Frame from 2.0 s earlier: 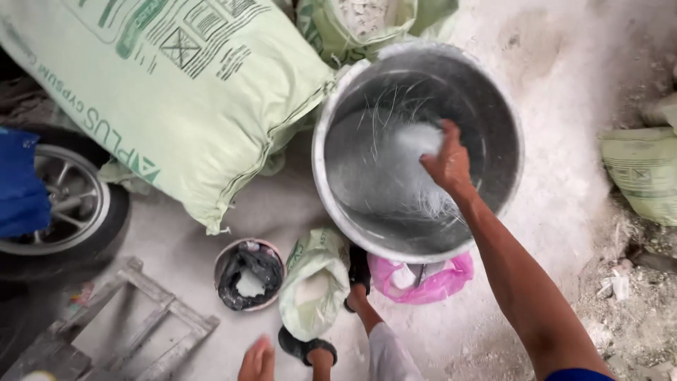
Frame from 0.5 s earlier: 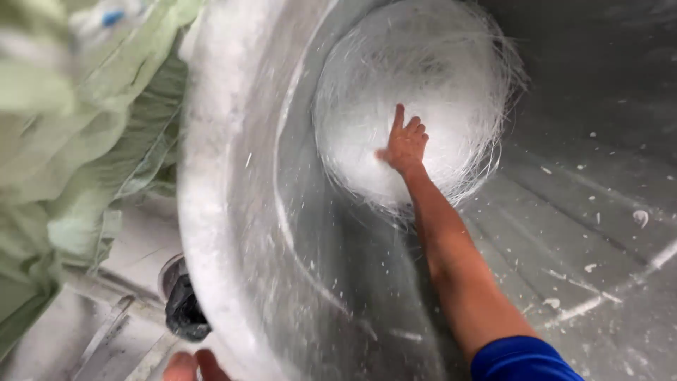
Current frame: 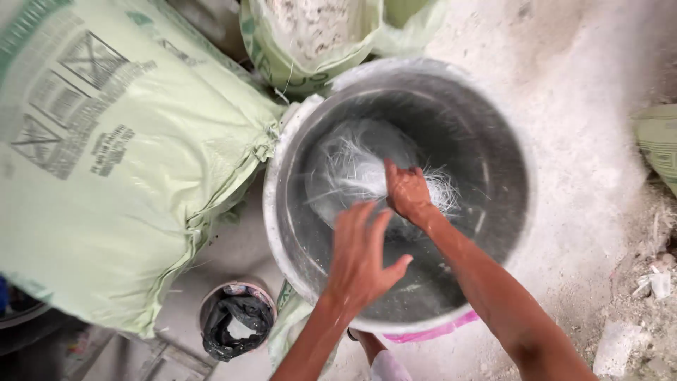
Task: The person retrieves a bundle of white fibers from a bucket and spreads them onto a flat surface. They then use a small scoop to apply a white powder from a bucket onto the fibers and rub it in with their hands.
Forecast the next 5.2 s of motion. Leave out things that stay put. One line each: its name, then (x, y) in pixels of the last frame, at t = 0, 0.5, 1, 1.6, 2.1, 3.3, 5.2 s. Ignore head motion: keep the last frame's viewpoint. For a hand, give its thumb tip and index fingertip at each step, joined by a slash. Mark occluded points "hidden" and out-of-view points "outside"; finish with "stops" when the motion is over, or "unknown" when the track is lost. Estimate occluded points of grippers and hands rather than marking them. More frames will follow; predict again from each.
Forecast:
bundle of white fibers: (389, 182) (491, 231) (446, 225) hidden outside hidden hidden
left hand: (410, 252)/(391, 208) (468, 259)/(435, 150) (390, 172)/(345, 120) unknown
right hand: (390, 184)/(389, 169) (424, 205)/(424, 171) (432, 275)/(501, 145) (381, 231)/(396, 179) outside/(478, 371) outside outside

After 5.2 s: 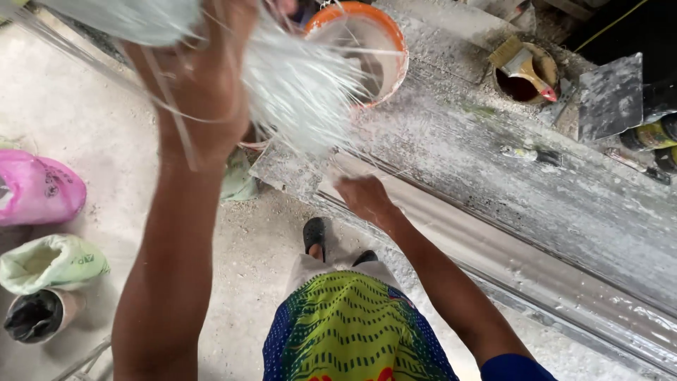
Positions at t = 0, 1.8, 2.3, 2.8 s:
bundle of white fibers: (233, 58) (379, 60) (431, 88) (433, 96)
left hand: outside (401, 106)/(430, 87) (428, 127)/(452, 121) (436, 146)/(449, 130)
right hand: (343, 192)/(350, 185) (391, 212)/(399, 216) (433, 221)/(431, 223) (439, 211)/(438, 212)

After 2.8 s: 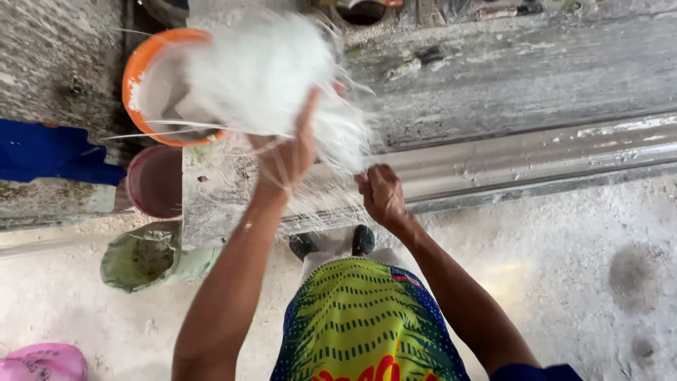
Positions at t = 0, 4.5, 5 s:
bundle of white fibers: (277, 85) (506, 44) (515, 62)
left hand: (314, 125)/(315, 104) (530, 77)/(543, 52) (522, 95)/(532, 76)
right hand: (358, 177)/(360, 177) (564, 150)/(560, 150) (609, 139)/(592, 157)

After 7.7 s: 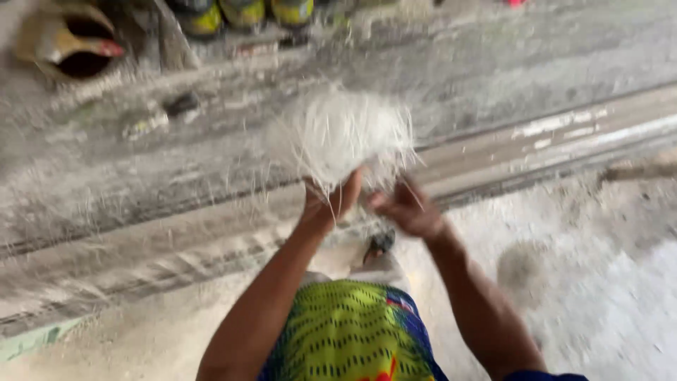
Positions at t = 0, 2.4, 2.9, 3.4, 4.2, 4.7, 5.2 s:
bundle of white fibers: (344, 135) (408, 60) (468, 73) (505, 75) (500, 26) (531, 49) (575, 60)
left hand: (316, 151)/(345, 139) (394, 92)/(429, 78) (480, 92)/(478, 99) (516, 99)/(514, 86) (477, 87)/(515, 44) (518, 88)/(552, 71) (586, 80)/(580, 97)
right hand: (382, 183)/(383, 168) (461, 137)/(454, 149) (486, 141)/(475, 148) (575, 112)/(538, 117) (554, 119)/(545, 135) (585, 110)/(575, 136) (619, 96)/(598, 112)

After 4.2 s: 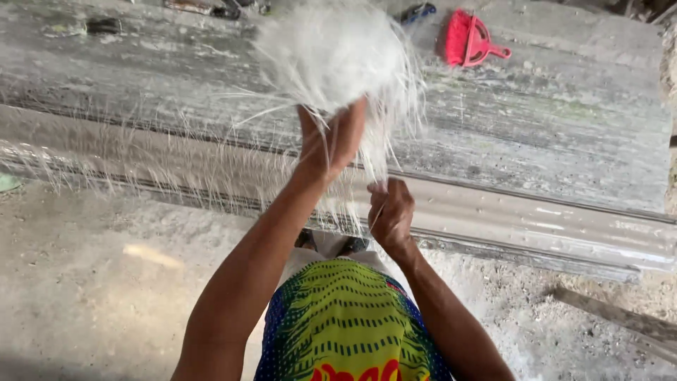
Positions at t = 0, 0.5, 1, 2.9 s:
bundle of white fibers: (344, 66) (366, 98) (408, 127) (403, 42)
left hand: (321, 117)/(349, 86) (350, 131)/(382, 128) (403, 148)/(414, 168) (425, 73)/(423, 93)
right hand: (381, 178)/(376, 192) (383, 173)/(375, 197) (427, 176)/(410, 186) (451, 189)/(449, 195)

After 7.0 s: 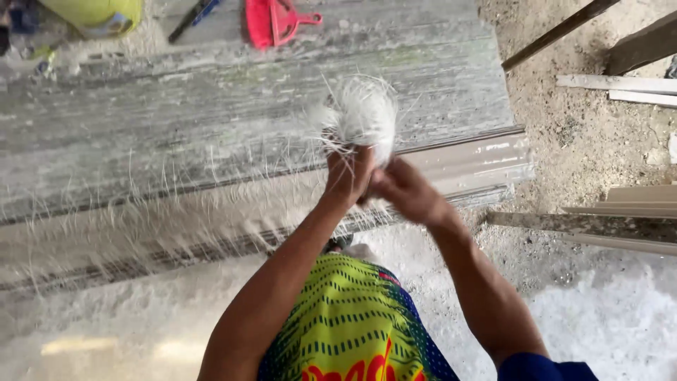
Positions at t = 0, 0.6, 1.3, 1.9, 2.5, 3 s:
bundle of white fibers: (362, 119) (322, 78) (354, 95) (382, 103) (377, 101) (365, 58)
left hand: (375, 137)/(367, 142) (339, 109)/(337, 122) (358, 133)/(357, 147) (385, 140)/(373, 120) (377, 129)/(382, 118) (389, 38)/outside
right hand: (384, 165)/(380, 149) (429, 149)/(441, 130) (411, 159)/(408, 146) (397, 148)/(399, 146) (460, 145)/(463, 134) (460, 171)/(460, 170)

